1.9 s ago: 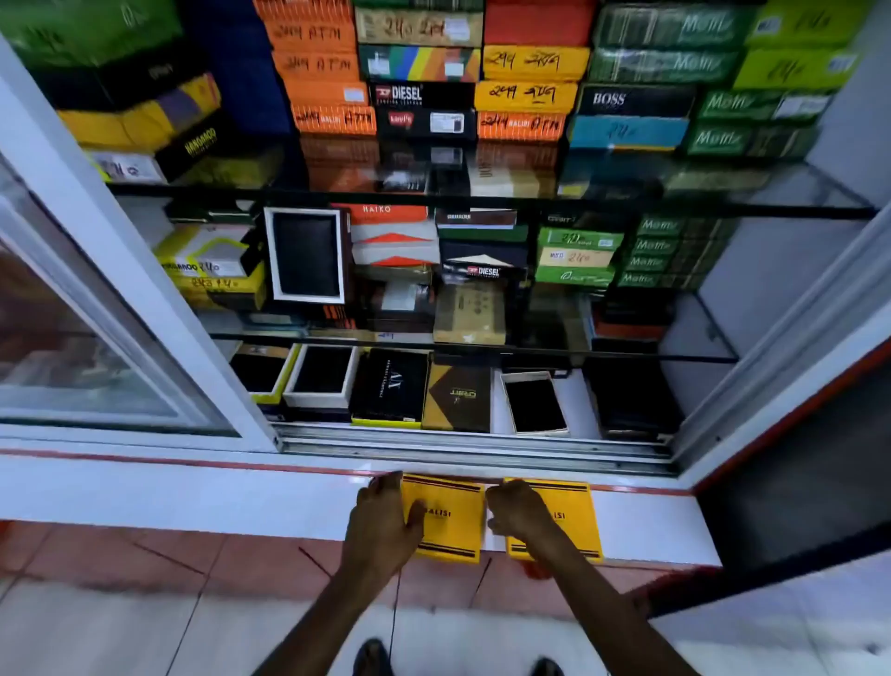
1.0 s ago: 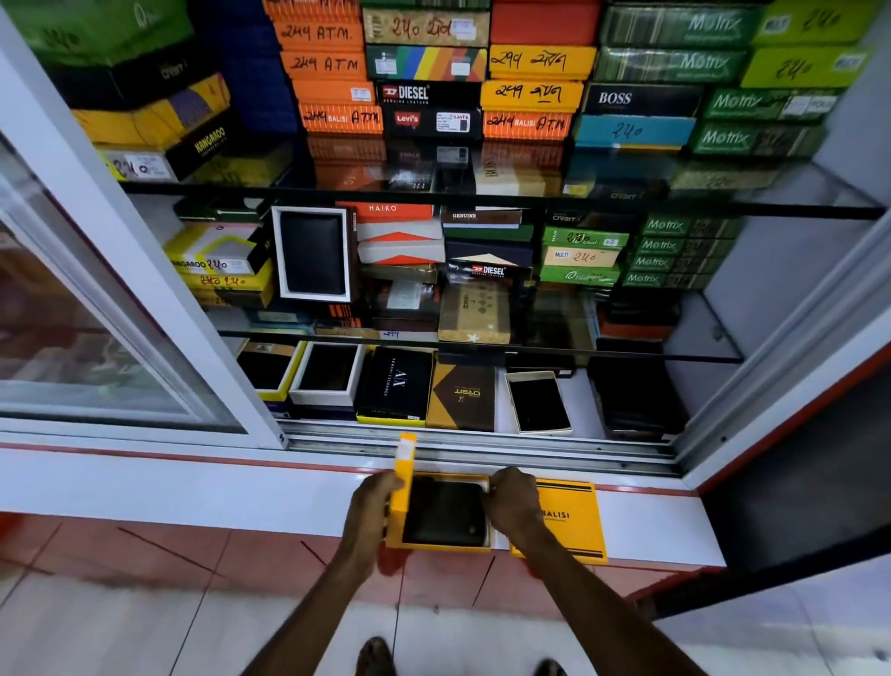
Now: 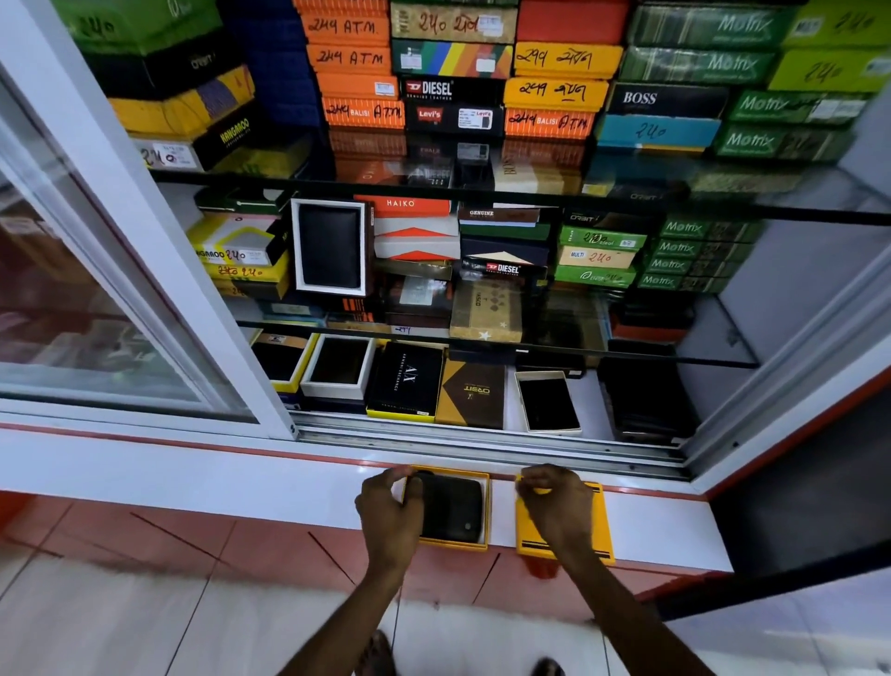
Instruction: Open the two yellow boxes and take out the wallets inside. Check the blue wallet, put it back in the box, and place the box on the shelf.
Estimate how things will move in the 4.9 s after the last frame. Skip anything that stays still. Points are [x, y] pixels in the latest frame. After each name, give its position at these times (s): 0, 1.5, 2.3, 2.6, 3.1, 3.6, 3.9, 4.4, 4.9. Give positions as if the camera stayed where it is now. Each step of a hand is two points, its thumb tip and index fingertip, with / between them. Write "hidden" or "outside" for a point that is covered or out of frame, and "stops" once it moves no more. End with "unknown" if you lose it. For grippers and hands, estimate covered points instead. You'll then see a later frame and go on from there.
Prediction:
yellow wallet box: [448, 509] [471, 505] stops
yellow wallet box: [562, 521] [606, 516] [612, 524] stops
blue zip wallet: hidden [584, 517] [567, 520] [574, 511] [561, 445] [537, 419] [530, 358] [543, 292] [538, 303]
black zip wallet: [450, 507] [469, 506] stops
left hand: [417, 481]/[415, 475] [522, 508]/[526, 495] [537, 471]/[536, 486] [548, 458]/[541, 482] [555, 417]/[559, 417] [528, 382]/[538, 376] [505, 334]/[507, 329] [502, 304]/[519, 313] [494, 309]/[503, 314]
right hand: [523, 492]/[520, 483] [637, 521]/[630, 507] [577, 492]/[598, 494] [591, 485]/[613, 490] [587, 393]/[558, 359] [587, 372]/[575, 360] [635, 338]/[631, 336] [554, 366]/[557, 376] [606, 329]/[602, 327]

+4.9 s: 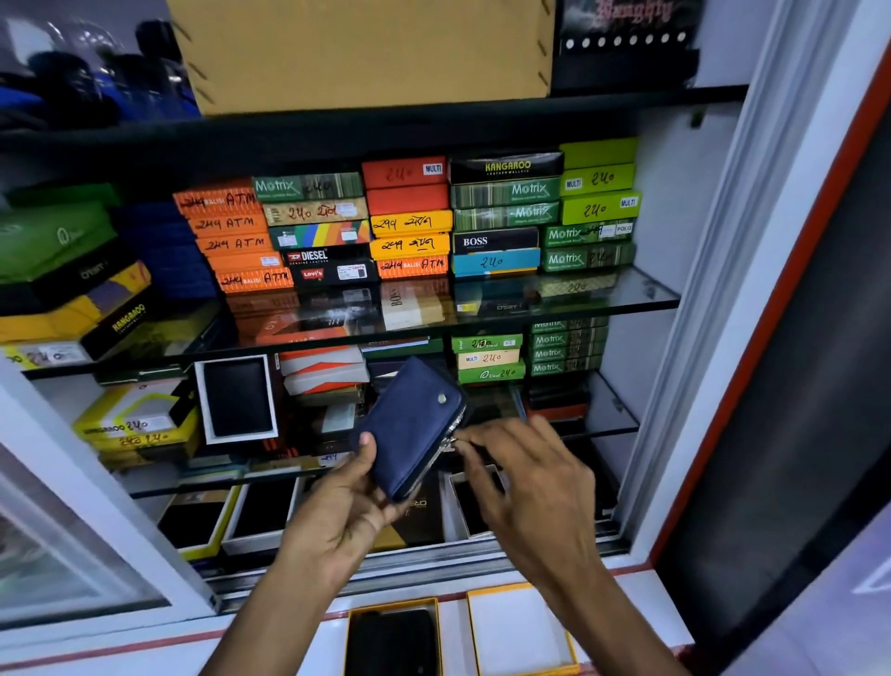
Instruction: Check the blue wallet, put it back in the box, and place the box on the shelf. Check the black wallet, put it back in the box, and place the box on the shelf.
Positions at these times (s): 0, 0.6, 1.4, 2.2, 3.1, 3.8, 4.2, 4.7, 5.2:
yellow wallet box: [518, 630] [518, 630] [518, 630] [518, 630] [490, 471] [473, 369] stops
blue zip wallet: [411, 426] [446, 505] [459, 492] [520, 621] [489, 473] [472, 370] stops
left hand: [377, 438]/[390, 438] [407, 475]/[434, 462] [413, 527]/[417, 507] [495, 616]/[489, 606] [438, 473]/[433, 436] [448, 379]/[431, 349] [406, 428]/[399, 401] [357, 643]/[347, 653] [352, 636]/[356, 650]
right hand: [463, 442]/[464, 439] [428, 428]/[423, 425] [514, 506]/[513, 488] [555, 618]/[544, 611] [557, 453]/[538, 430] [518, 366]/[511, 348] [517, 416]/[510, 389] [425, 625]/[428, 641] [390, 618]/[412, 610]

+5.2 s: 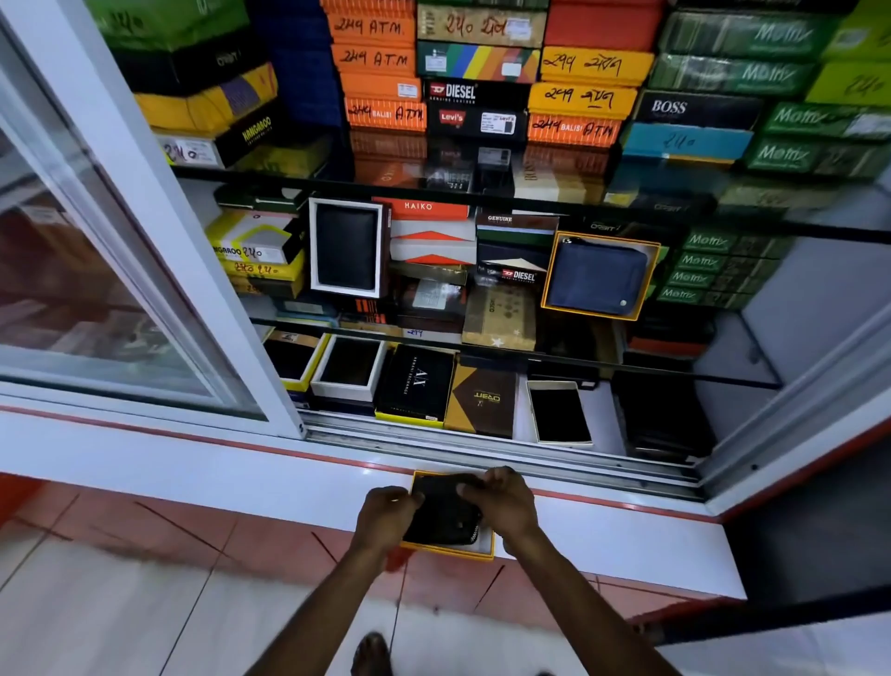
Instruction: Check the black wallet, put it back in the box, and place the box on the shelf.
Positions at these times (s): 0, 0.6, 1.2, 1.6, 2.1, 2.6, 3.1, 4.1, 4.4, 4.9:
yellow wallet box: [450, 518] [450, 518] [450, 518] [450, 518] [450, 518] [450, 518] [450, 518] [450, 518] [450, 518] [450, 456]
black zip wallet: [445, 509] [479, 458] [483, 396] [533, 318] [529, 331] [539, 390] [523, 362] [458, 485] [452, 510] [451, 451]
left hand: [420, 493]/[420, 504] [463, 427]/[470, 413] [438, 377]/[441, 366] [488, 332]/[498, 343] [469, 341]/[481, 349] [485, 357]/[508, 349] [474, 347]/[476, 336] [435, 479]/[421, 465] [430, 493]/[418, 497] [416, 447]/[409, 436]
right hand: [456, 488]/[478, 488] [488, 406]/[473, 372] [549, 371]/[543, 364] [531, 376]/[531, 375] [570, 351]/[569, 351] [543, 314]/[532, 306] [581, 332]/[551, 339] [497, 502]/[495, 492] [482, 521]/[489, 525] [497, 459]/[501, 449]

